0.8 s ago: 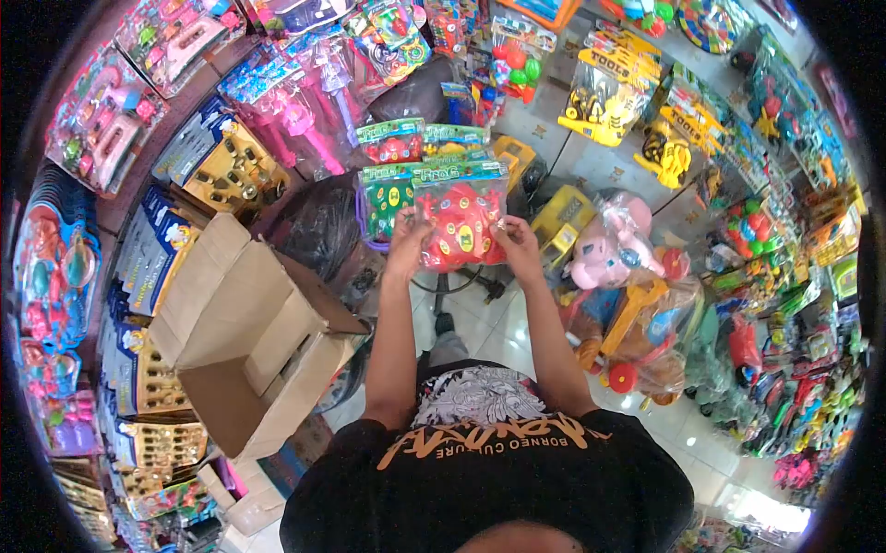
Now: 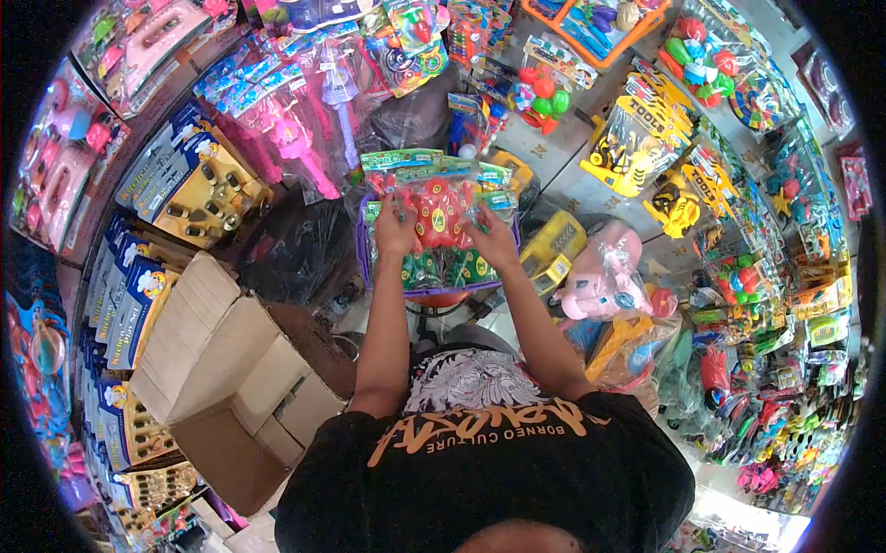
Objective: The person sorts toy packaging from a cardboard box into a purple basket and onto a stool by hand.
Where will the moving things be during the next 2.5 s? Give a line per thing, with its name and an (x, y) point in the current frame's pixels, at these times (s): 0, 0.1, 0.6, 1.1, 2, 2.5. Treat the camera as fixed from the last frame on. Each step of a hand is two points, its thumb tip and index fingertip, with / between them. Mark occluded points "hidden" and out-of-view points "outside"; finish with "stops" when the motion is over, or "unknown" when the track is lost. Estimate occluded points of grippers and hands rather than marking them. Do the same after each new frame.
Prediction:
red frog toy packet: (438, 212) (436, 210) (432, 214) (433, 210) (556, 295) (601, 394)
purple basket of toy packets: (439, 241) (439, 241) (441, 243) (440, 239) (536, 313) (577, 397)
left hand: (415, 211)/(395, 194) (414, 209)/(393, 193) (358, 218)/(356, 228) (363, 220)/(373, 233) (503, 242)/(492, 239) (608, 333)/(594, 330)
right hand: (465, 226)/(482, 203) (465, 226)/(479, 204) (517, 207)/(516, 208) (521, 197)/(494, 204) (610, 346)/(603, 346) (603, 458)/(589, 451)

